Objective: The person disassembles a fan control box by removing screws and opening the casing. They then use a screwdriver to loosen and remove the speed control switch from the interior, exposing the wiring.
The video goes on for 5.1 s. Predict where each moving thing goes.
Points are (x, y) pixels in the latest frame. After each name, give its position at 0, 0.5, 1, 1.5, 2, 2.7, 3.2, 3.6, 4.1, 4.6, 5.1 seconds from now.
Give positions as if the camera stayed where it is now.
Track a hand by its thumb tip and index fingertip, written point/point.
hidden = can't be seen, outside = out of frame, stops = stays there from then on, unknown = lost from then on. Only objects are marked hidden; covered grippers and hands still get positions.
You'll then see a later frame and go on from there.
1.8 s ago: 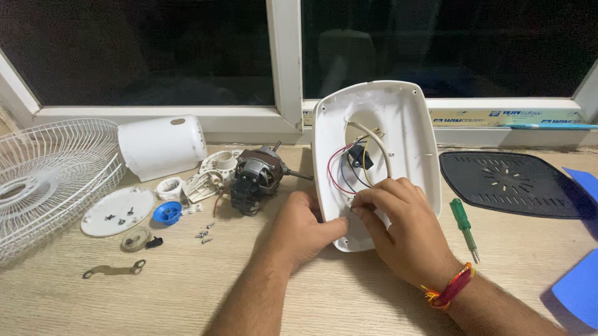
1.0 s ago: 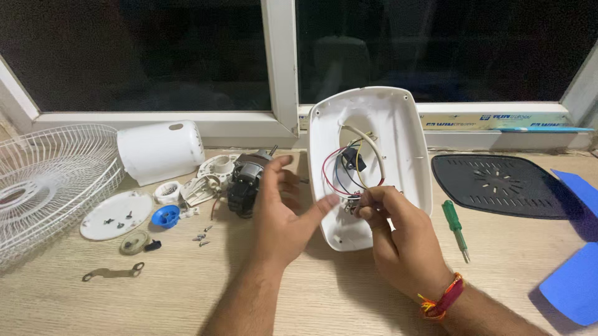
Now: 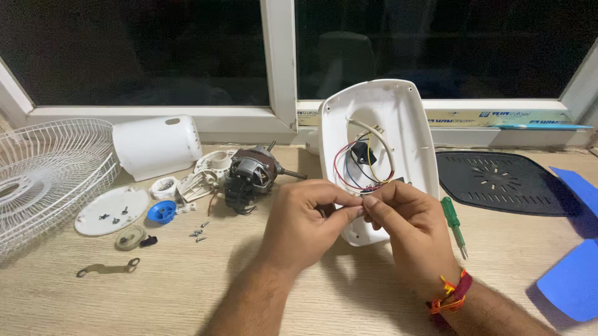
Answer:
white plastic fan base casing: (378, 159) (380, 160) (377, 159) (375, 157) (380, 159) (377, 160) (375, 158) (370, 160) (340, 161) (344, 160) (346, 161)
green screwdriver: (453, 225) (453, 225) (453, 225) (453, 225) (453, 225) (453, 225) (453, 225) (453, 225) (450, 223) (425, 187) (427, 172)
black speed switch with blue buttons: (374, 193) (369, 200) (368, 199) (364, 197) (359, 200) (359, 201) (366, 195) (344, 196) stops
small metal screw: (362, 203) (323, 199) (301, 212) hidden hidden (228, 229) stops
left hand: (358, 209)/(359, 202) (321, 206)/(324, 197) (299, 217)/(304, 210) (292, 218)/(294, 215) (236, 243)/(237, 240) (223, 233)/(225, 225) (300, 204)/(293, 209) (333, 205)/(325, 211) (305, 181)/(297, 184) (336, 203)/(310, 180) (337, 204)/(309, 188)
right hand: (371, 202)/(366, 208) (376, 193)/(373, 195) (381, 189)/(377, 191) (379, 189)/(376, 191) (378, 190)/(377, 192) (379, 192)/(378, 194) (397, 192)/(390, 185) (418, 198)/(408, 176) (449, 207)/(461, 203) (449, 200)/(444, 190) (430, 184)/(428, 174)

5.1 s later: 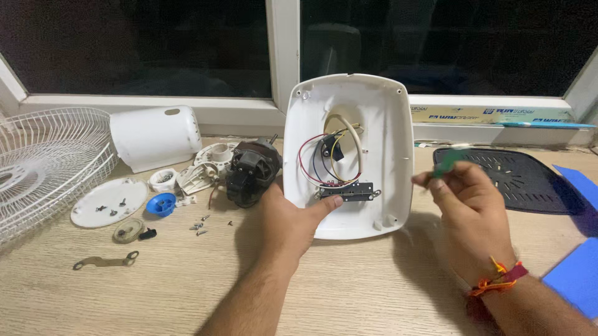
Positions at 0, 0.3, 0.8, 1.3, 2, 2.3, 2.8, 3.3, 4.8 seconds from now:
green screwdriver: (442, 168) (430, 173) (426, 180) (423, 183) (423, 186) (426, 186) (420, 189) (412, 193) (414, 210)
right hand: (434, 182)/(432, 171) (410, 193)/(454, 135) (406, 192)/(439, 161) (405, 196)/(432, 165) (406, 197)/(432, 171) (407, 198)/(436, 172) (407, 198)/(422, 179) (405, 195)/(404, 182) (413, 220)/(408, 159)

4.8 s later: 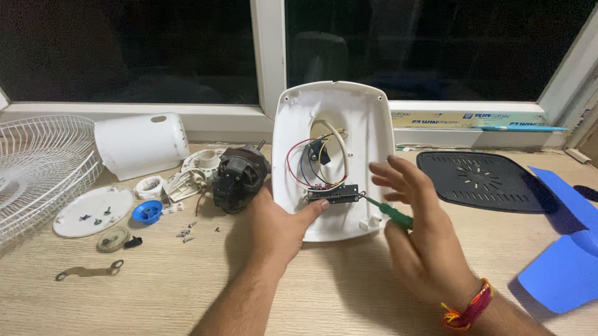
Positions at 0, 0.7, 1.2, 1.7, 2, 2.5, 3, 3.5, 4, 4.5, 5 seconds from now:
green screwdriver: (389, 211) (396, 208) (396, 209) (437, 210) (410, 201) (415, 198) (416, 199) (407, 187) (404, 189) (400, 197) (404, 191)
left hand: (325, 202)/(296, 178) (323, 203)/(299, 183) (322, 203)/(298, 187) (325, 204)/(300, 187) (326, 202)/(301, 185) (323, 207)/(303, 189) (322, 204)/(299, 183) (323, 204)/(297, 176) (325, 203)/(299, 175) (323, 202)/(299, 179) (323, 204)/(298, 188)
right hand: (395, 221)/(388, 163) (385, 206)/(395, 191) (380, 212)/(384, 199) (407, 189)/(399, 200) (379, 201)/(378, 191) (414, 174)/(405, 159) (420, 189)/(416, 184) (418, 179)/(410, 189) (416, 182)/(408, 188) (418, 190)/(404, 196) (413, 182)/(411, 186)

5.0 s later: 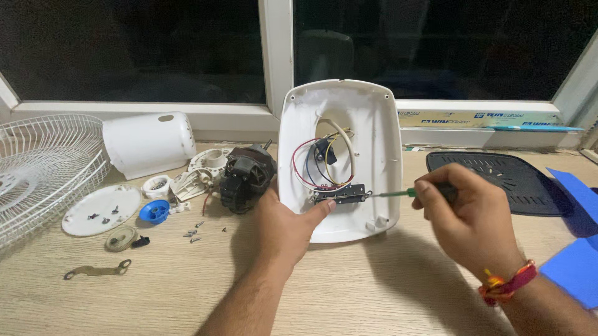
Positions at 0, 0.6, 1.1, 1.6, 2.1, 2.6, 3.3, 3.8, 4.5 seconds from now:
green screwdriver: (412, 192) (406, 197) (406, 198) (393, 194) (396, 196) (403, 206) (403, 205) (375, 228) (349, 225)
left hand: (329, 204)/(304, 188) (330, 205)/(305, 186) (331, 206)/(307, 192) (329, 206)/(310, 187) (330, 205)/(310, 188) (330, 205)/(307, 186) (330, 205)/(309, 191) (331, 206)/(312, 189) (335, 207)/(315, 184)
right hand: (421, 184)/(420, 187) (400, 197)/(405, 192) (397, 198)/(404, 193) (386, 196)/(396, 183) (390, 202)/(397, 188) (393, 204)/(395, 188) (398, 203)/(399, 182) (398, 220)/(386, 177) (375, 211)/(375, 199)

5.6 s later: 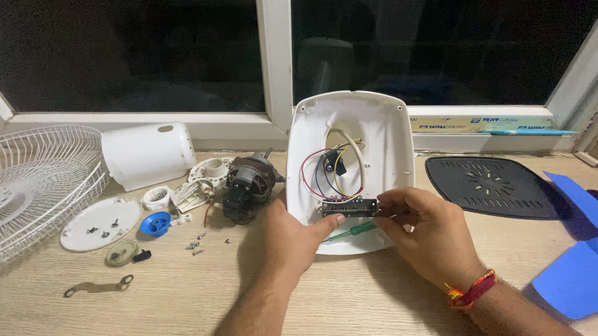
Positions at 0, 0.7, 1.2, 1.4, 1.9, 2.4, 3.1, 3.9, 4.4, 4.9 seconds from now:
small metal screw: (378, 206) (377, 207) (377, 209) (377, 208) hidden hidden (378, 206) (372, 224) hidden hidden
left hand: (338, 219)/(313, 203) (336, 222)/(311, 211) (337, 221)/(314, 206) (338, 218)/(321, 200) (337, 222)/(319, 207) (339, 220)/(321, 203) (337, 221)/(316, 202) (373, 238)/(364, 218) (289, 185)/(285, 184) (214, 232)/(212, 233)
right hand: (380, 220)/(379, 200) (382, 214)/(379, 208) (385, 216)/(380, 208) (381, 217)/(379, 207) (379, 216)/(378, 191) (380, 214)/(377, 187) (386, 205)/(381, 195) (377, 220)/(370, 216) (369, 231)/(364, 220) (375, 223)/(370, 210)

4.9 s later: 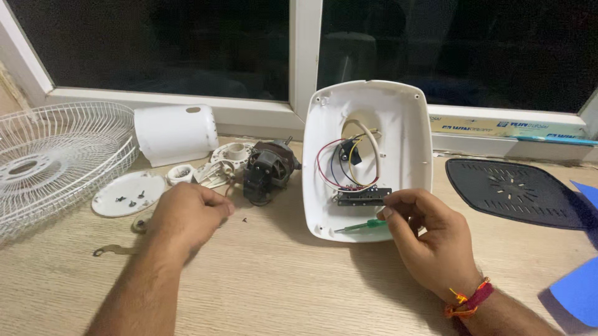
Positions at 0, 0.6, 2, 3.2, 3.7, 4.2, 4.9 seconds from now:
black speed switch with blue buttons: (363, 197) (363, 197) (371, 200) (355, 225) (369, 226) (369, 228) (365, 224)
left hand: (235, 212)/(232, 214) (237, 213)/(242, 216) (334, 208)/(320, 207) (323, 217)/(319, 210) (320, 203)/(313, 171) (355, 212)/(356, 212) (345, 198)/(345, 236)
right hand: (391, 216)/(387, 203) (385, 216)/(383, 204) (380, 217)/(388, 164) (364, 246)/(374, 177) (395, 205)/(371, 222) (403, 200)/(366, 216) (395, 206)/(371, 220)

